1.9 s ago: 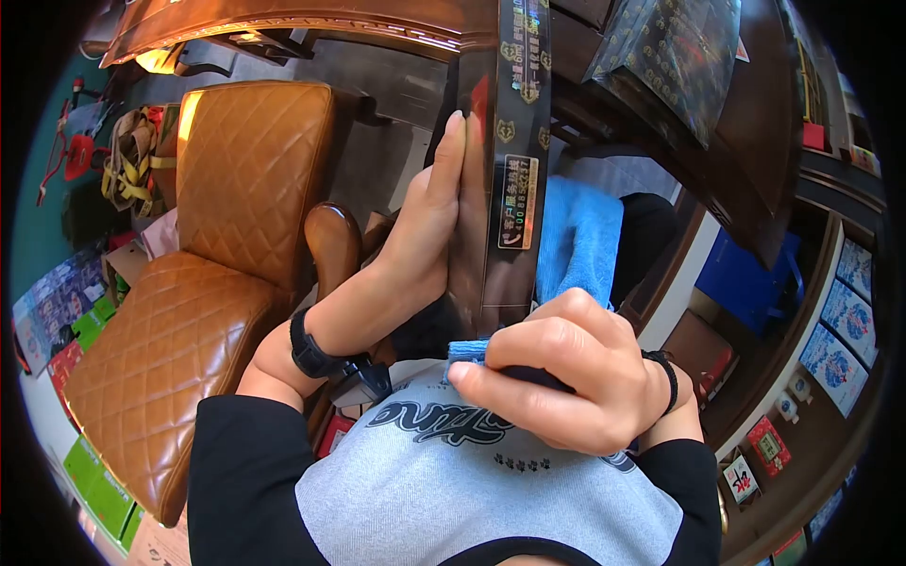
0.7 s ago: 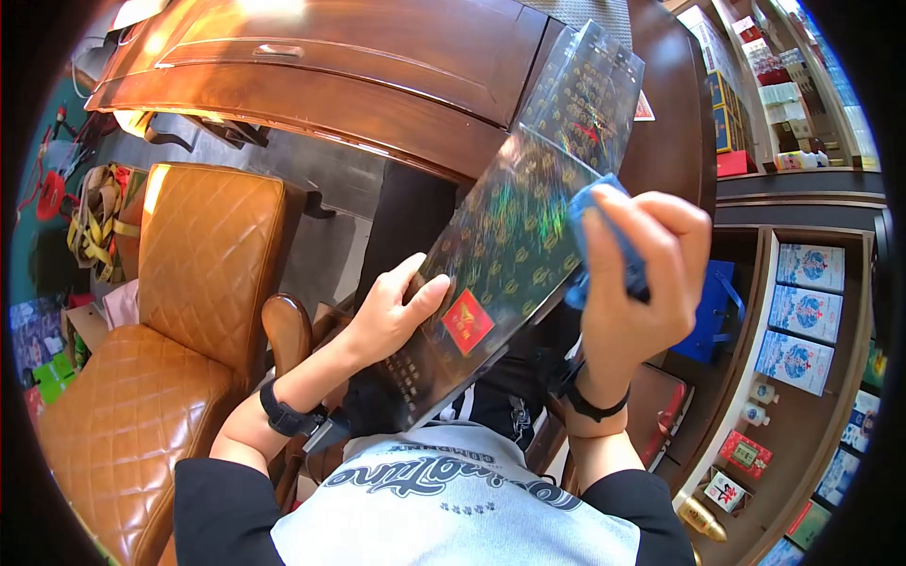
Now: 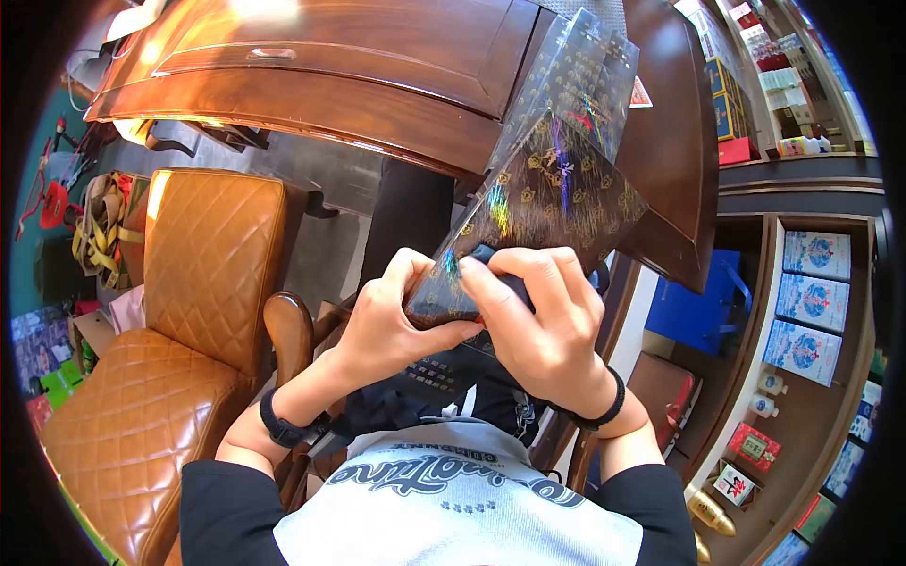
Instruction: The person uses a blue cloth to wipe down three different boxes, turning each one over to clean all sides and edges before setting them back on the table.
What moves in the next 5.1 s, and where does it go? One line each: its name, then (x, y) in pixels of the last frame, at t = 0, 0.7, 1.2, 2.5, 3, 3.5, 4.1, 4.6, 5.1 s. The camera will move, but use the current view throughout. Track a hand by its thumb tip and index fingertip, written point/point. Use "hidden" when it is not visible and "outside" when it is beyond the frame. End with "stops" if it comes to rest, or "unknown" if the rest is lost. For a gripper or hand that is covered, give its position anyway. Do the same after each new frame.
blue cloth: (488, 269) (515, 203) (530, 305) (630, 354) (649, 346) (657, 347) (668, 348) (629, 321) (612, 336)
long black and gold box: (531, 219) (503, 248) (476, 205) (705, 219) (697, 231) (658, 208) (647, 220) (634, 223) (627, 228)
left hand: (475, 330)/(441, 275) (483, 333)/(458, 278) (424, 260)/(433, 227) (682, 438)/(698, 418) unknown
right hand: (505, 278)/(492, 253) (517, 246)/(512, 210) (447, 349)/(431, 320) (667, 323)/(678, 312) (674, 310)/(700, 300) (616, 307)/(652, 265) (708, 325)/(712, 290) (627, 312)/(649, 302) (621, 311)/(630, 299)

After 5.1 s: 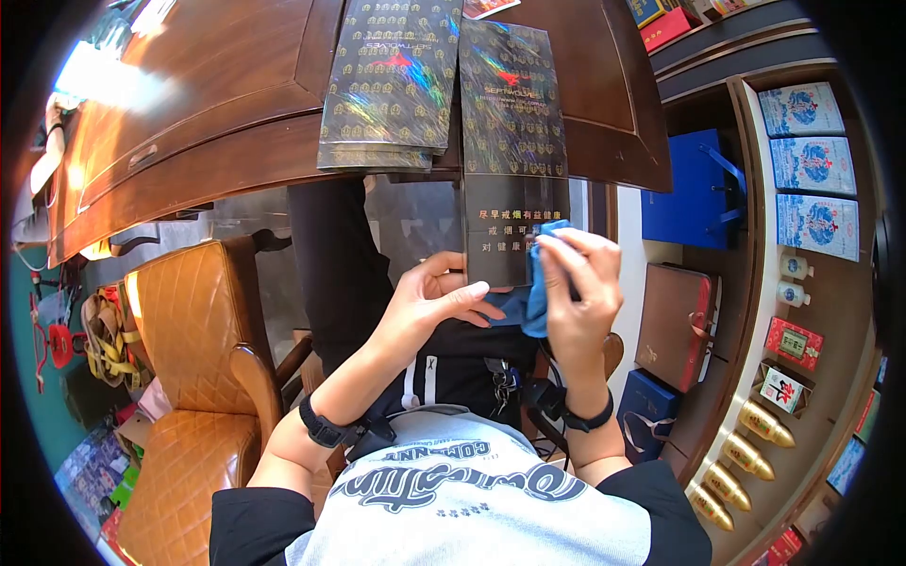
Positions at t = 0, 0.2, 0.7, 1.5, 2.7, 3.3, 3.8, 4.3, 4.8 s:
blue cloth: (535, 290) (531, 262) (596, 228) (434, 220) (515, 63) (459, 226) (495, 51) (472, 177) (477, 84)
long black and gold box: (514, 153) (514, 152) (512, 147) (511, 139) (506, 171) (512, 151) (509, 172) (512, 152) (511, 162)
left hand: (484, 286)/(486, 267) (482, 281)/(483, 264) (480, 280)/(482, 264) (472, 279)/(468, 259) (468, 282)/(464, 267) (467, 282)/(462, 263) (474, 279)/(467, 262) stops
right hand: (540, 256)/(543, 239) (530, 254)/(533, 230) (606, 177)/(609, 165) (485, 244)/(451, 204) (535, 83)/(520, 47) (505, 259)/(474, 217) (517, 72)/(505, 38) (515, 214)/(489, 167) (509, 115)/(490, 74)

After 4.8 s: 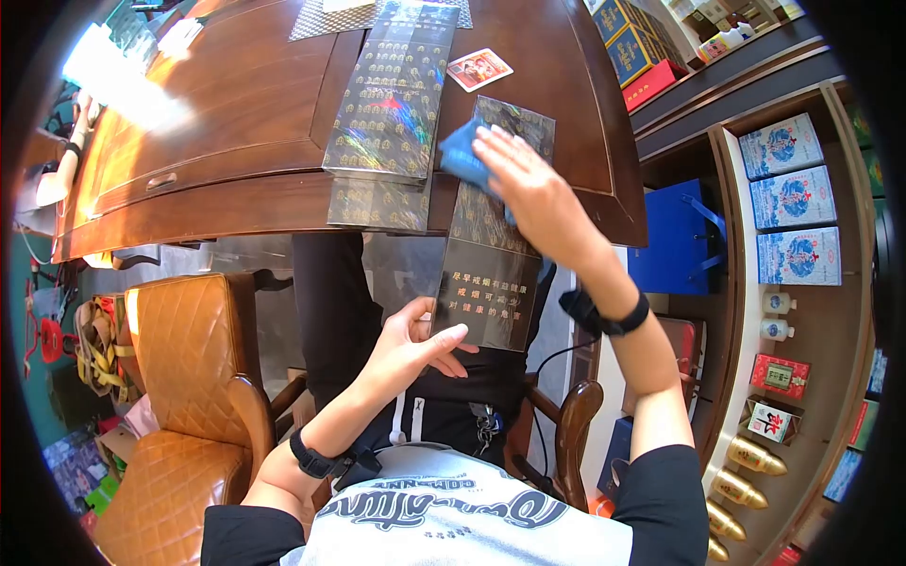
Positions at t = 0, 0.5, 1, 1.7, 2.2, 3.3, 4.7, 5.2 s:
blue cloth: (469, 156) (506, 170) (472, 269) (464, 312) (550, 296) (601, 168) (604, 186) (651, 223)
long black and gold box: (495, 226) (497, 226) (500, 208) (497, 207) (496, 206) (511, 239) (516, 239) (522, 239)
left hand: (464, 329)/(458, 313) (469, 333)/(464, 316) (471, 324)/(466, 307) (423, 284)/(461, 299) (466, 280)/(455, 270) (436, 296)/(475, 301) (431, 290)/(473, 299) (482, 340)/(458, 273)
right hand: (496, 184)/(480, 147) (529, 202)/(522, 164) (511, 305)/(489, 261) (502, 341)/(477, 308) (574, 270)/(560, 241) (590, 123)/(591, 116) (600, 98)/(598, 112) (668, 145)/(666, 151)

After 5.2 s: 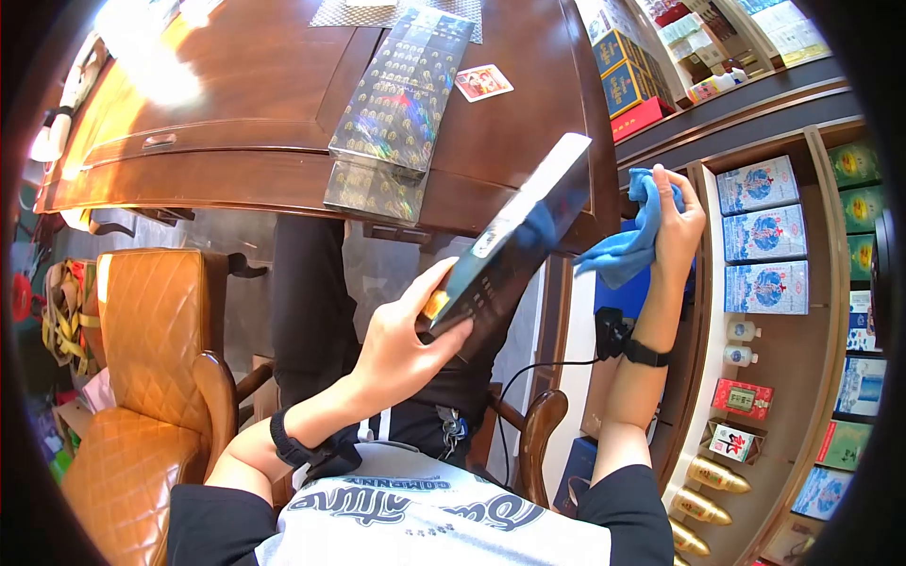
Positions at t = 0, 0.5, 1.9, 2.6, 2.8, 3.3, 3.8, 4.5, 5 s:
blue cloth: (627, 238) (443, 284) (616, 220) (555, 245) (561, 236) (536, 186) (538, 186) (556, 192) (482, 239)
long black and gold box: (510, 238) (539, 228) (535, 250) (498, 217) (499, 224) (506, 228) (503, 228) (506, 224) (510, 216)
left hand: (464, 331)/(447, 264) (465, 314)/(464, 266) (459, 317)/(470, 269) (448, 284)/(431, 260) (462, 295)/(451, 283) (479, 314)/(470, 288) (476, 313)/(471, 284) (476, 329)/(472, 284) (434, 316)/(468, 283)
right hand: (650, 169)/(647, 175) (465, 297)/(455, 275) (631, 161)/(627, 162) (568, 187)/(566, 190) (571, 189)/(574, 185) (483, 219)/(473, 178) (498, 208)/(491, 168) (538, 156)/(528, 128) (490, 286)/(462, 253)

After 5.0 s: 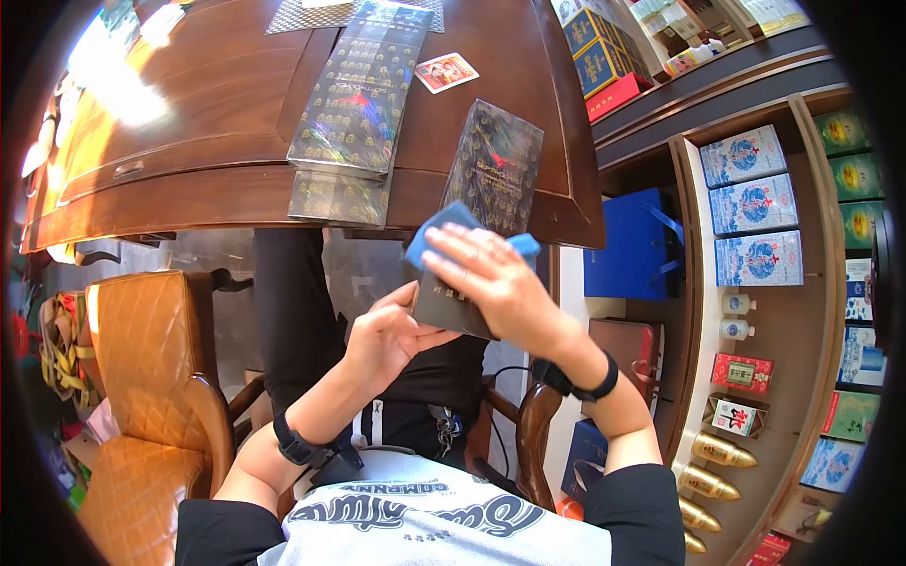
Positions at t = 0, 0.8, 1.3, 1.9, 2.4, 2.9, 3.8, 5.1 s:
blue cloth: (453, 236) (506, 318) (645, 350) (535, 304) (455, 309) (467, 318) (432, 343) (418, 330)
long black and gold box: (481, 209) (479, 210) (513, 189) (522, 172) stops
left hand: (410, 321)/(443, 283) (436, 303)/(445, 276) (481, 267)/(486, 252) (502, 328)/(510, 306) (430, 283)/(442, 269) (383, 295)/(426, 286) (347, 330)/(379, 332) (380, 175)/(336, 103)
right hand: (466, 285)/(433, 254) (534, 350)/(510, 342) (706, 305)/(701, 270) (569, 285)/(556, 250) (494, 293)/(479, 267) (552, 303)/(507, 259) (489, 346)/(487, 333) (419, 314)/(408, 305)

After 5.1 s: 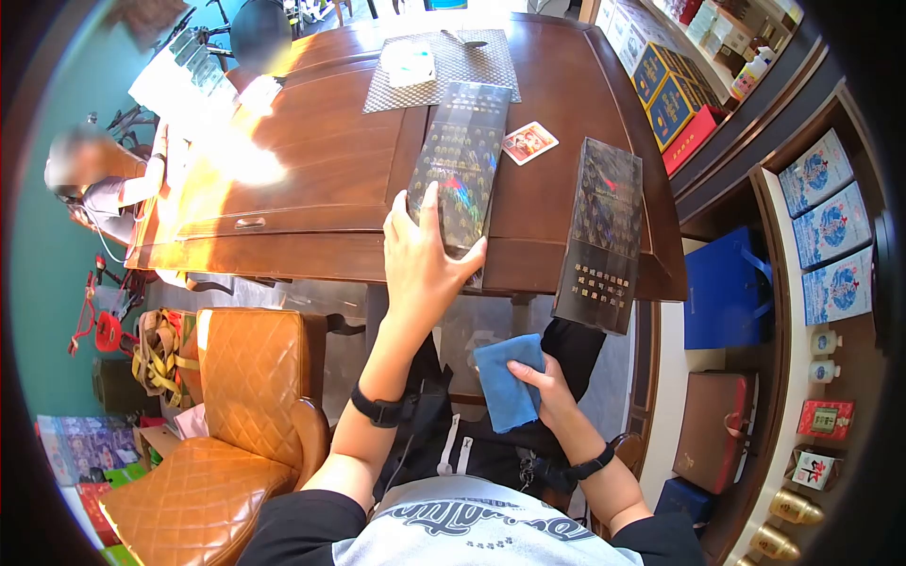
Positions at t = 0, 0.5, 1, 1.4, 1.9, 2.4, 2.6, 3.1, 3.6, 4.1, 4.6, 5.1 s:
blue cloth: (508, 379) (501, 385) (510, 385) (507, 385) (496, 406) (483, 416) (484, 431) (479, 301) (436, 225) (450, 207) (429, 231) (411, 274)
long black and gold box: (459, 163) (441, 189) (439, 187) (441, 212) (402, 237) (402, 228) (435, 234) (471, 267) (474, 273) (471, 269) stops
left hand: (475, 245)/(432, 185) (336, 248)/(307, 218) (521, 267)/(533, 212) (461, 309)/(495, 281) (374, 328)/(374, 301) (385, 318)/(395, 304) (404, 345)/(413, 325) (433, 367)/(445, 347) (423, 360)/(436, 337) (428, 367)/(439, 332) stops
right hand: (510, 364)/(503, 356) (502, 370)/(495, 362) (507, 368)/(501, 360) (505, 369)/(499, 359) (494, 394)/(474, 381) (482, 408)/(463, 393) (486, 431)/(459, 414) (475, 328)/(466, 290) (438, 266)/(410, 233) (451, 241)/(430, 207) (434, 265)/(411, 230) (423, 305)/(394, 270)

